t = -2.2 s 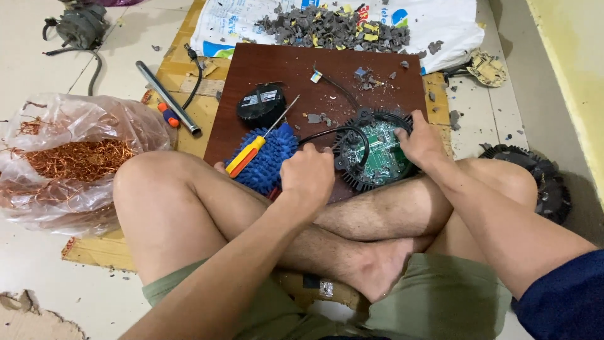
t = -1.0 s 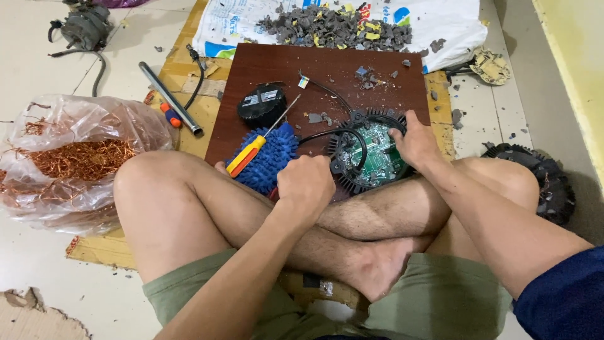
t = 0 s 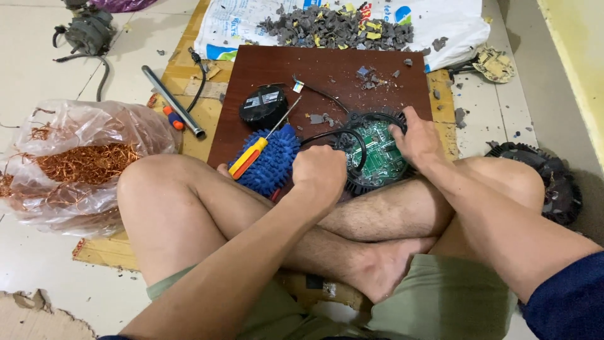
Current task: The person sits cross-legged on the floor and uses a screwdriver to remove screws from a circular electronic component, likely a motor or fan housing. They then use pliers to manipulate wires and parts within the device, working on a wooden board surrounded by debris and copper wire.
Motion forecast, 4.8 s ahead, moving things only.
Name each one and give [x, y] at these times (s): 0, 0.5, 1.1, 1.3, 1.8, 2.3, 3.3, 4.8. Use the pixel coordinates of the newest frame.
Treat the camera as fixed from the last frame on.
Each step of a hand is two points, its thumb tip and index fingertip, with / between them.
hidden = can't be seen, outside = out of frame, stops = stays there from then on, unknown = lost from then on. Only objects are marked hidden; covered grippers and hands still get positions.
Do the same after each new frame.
round finned housing with green circuit board: [374, 151] [371, 151] [371, 151] [371, 151] [370, 151] [371, 151] [370, 151] [371, 137]
blue-handled screwdriver: hidden [318, 168] [320, 168] [322, 169] [320, 169] [317, 170] [318, 152] [319, 157]
left hand: [327, 173]/[330, 175] [314, 171]/[315, 162] [314, 172]/[317, 162] [315, 175]/[323, 167] [314, 176]/[322, 168] [313, 169]/[316, 166] [302, 166]/[310, 164] [316, 160]/[319, 158]
right hand: [386, 132]/[396, 120] [388, 133]/[399, 124] [389, 131]/[399, 120] [389, 132]/[398, 122] [386, 133]/[396, 123] [386, 135]/[396, 123] [387, 136]/[400, 123] [394, 129]/[421, 127]

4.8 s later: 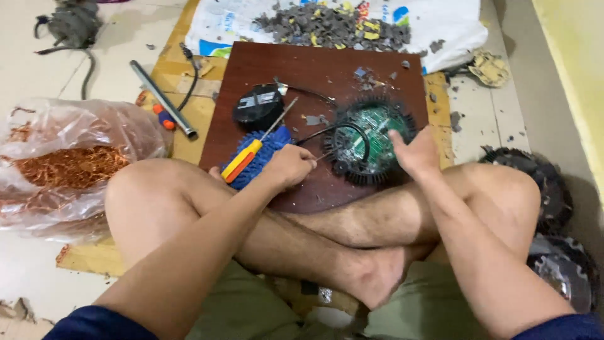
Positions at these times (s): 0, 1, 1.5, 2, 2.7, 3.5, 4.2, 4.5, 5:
blue-handled screwdriver: [316, 160] [321, 182] [320, 168] [323, 168] [328, 169] [331, 160] [325, 162] [322, 163] [318, 165]
left hand: [313, 163]/[316, 161] [314, 201]/[318, 191] [310, 170]/[318, 170] [320, 188]/[323, 194] [325, 167]/[315, 174] [334, 170]/[316, 176] [334, 170]/[325, 176] [346, 177]/[341, 179] [314, 164]/[298, 172]
right hand: [393, 133]/[419, 131] [393, 112]/[398, 121] [387, 107]/[393, 121] [393, 108]/[399, 116] [394, 106]/[400, 112] [400, 109]/[410, 116] [391, 109]/[402, 114] [393, 105]/[405, 114] [384, 111]/[393, 115]

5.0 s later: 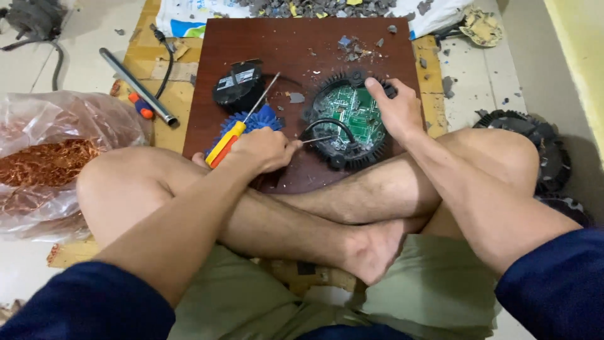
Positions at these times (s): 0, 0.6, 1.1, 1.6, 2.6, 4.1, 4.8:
round finned housing with green circuit board: [349, 120] [352, 118] [366, 106] [376, 97] [380, 96] [372, 102] [353, 123]
blue-handled screwdriver: [304, 143] [301, 141] [299, 140] [287, 170] [303, 174] stops
red-handled pliers: [259, 179] [259, 179] [259, 179] [259, 179] [259, 179] [284, 127] [323, 158]
blue chenille duster: [249, 129] [249, 129] [249, 129] [249, 129] [240, 122] stops
left hand: [297, 141]/[282, 152] [314, 150]/[308, 155] [301, 147]/[285, 156] [279, 159]/[277, 162] [215, 130]/[209, 125] [277, 150]/[279, 149] [335, 147]/[339, 153]
right hand: [368, 79]/[379, 84] [375, 78]/[388, 87] [399, 75]/[410, 91] [405, 92]/[418, 111] [362, 121]/[365, 114] [370, 62]/[380, 64] [379, 111]/[385, 99]

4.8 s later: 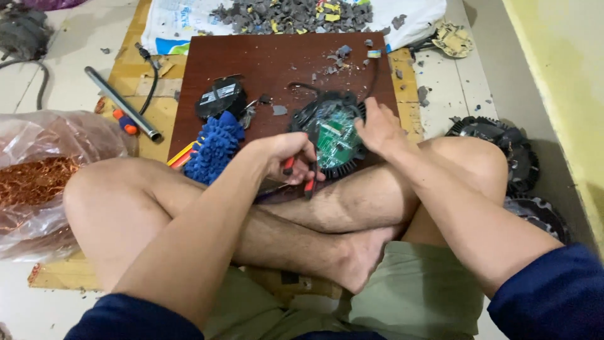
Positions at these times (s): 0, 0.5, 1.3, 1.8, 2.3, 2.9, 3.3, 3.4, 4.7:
round finned housing with green circuit board: [332, 135] [329, 140] [320, 152] [319, 155] [319, 152] [313, 155] [318, 153] stops
red-handled pliers: [302, 170] [296, 161] [300, 143] [286, 171] [293, 141] [276, 153] [284, 156] stops
left hand: [314, 160]/[318, 165] [308, 152]/[313, 159] [302, 157]/[288, 157] [305, 162]/[302, 172] [282, 144]/[277, 147] [287, 155]/[281, 161] [300, 153]/[296, 164] [306, 150]/[306, 161] [298, 158]/[298, 161]
right hand: [356, 123]/[361, 112] [351, 122]/[355, 107] [337, 135]/[346, 130] [320, 105]/[325, 117] [321, 105]/[327, 119] [321, 104]/[328, 114] [324, 108]/[327, 112] [326, 107]/[329, 110] [334, 109]/[332, 113]

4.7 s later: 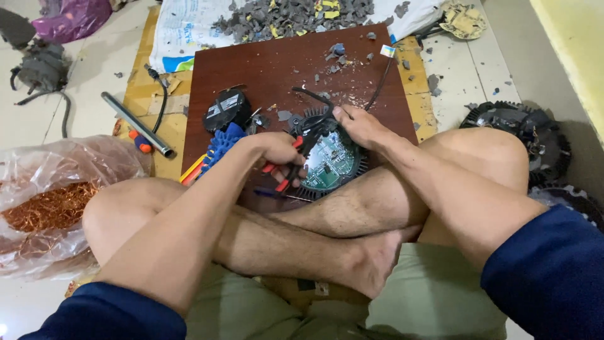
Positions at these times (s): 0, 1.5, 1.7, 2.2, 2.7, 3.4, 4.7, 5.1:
round finned housing with green circuit board: [327, 154] [326, 154] [323, 154] [319, 152] [325, 153] [315, 146] [325, 153] [330, 150]
red-handled pliers: [293, 159] [298, 159] [301, 140] [296, 157] [304, 155] [311, 155] stops
left hand: [304, 162]/[305, 165] [307, 161]/[306, 160] [297, 157]/[291, 155] [300, 155]/[295, 147] [307, 159]/[302, 154] [311, 150]/[307, 150] [313, 160]/[311, 163] [314, 154]/[302, 152]
right hand: [337, 109]/[337, 112] [331, 119]/[340, 111] [330, 123]/[338, 106] [330, 134]/[328, 121] [326, 139]/[322, 126] [337, 134]/[328, 122] [347, 133]/[327, 126] [349, 133]/[331, 125]

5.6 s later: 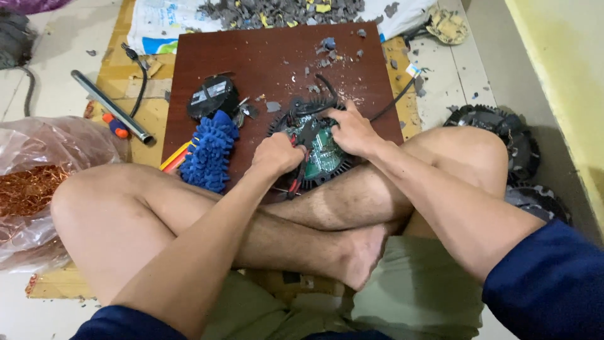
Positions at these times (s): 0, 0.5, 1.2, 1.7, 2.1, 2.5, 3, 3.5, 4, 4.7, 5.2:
round finned housing with green circuit board: [314, 144] [318, 144] [313, 140] [307, 143] [305, 140] [309, 135] [311, 139] [307, 145] [302, 143] stops
red-handled pliers: [301, 154] [302, 150] [295, 122] [283, 124] [283, 134] [293, 124] [275, 137] [271, 153] [276, 143] [268, 142] [275, 142]
left hand: [301, 149]/[287, 150] [310, 150]/[287, 141] [283, 127]/[284, 124] [276, 139]/[279, 109] [282, 141]/[272, 117] [280, 145]/[280, 146] [289, 153]/[282, 146] [289, 158]/[293, 159] [277, 163]/[271, 163] [260, 138]/[256, 122] [279, 163]/[275, 165]
right hand: [337, 129]/[319, 118] [339, 129]/[318, 125] [334, 130]/[341, 107] [326, 132]/[336, 112] [330, 132]/[342, 124] [334, 124]/[343, 107] [332, 123]/[333, 105] [321, 123]/[320, 104] [323, 125]/[328, 107] stops

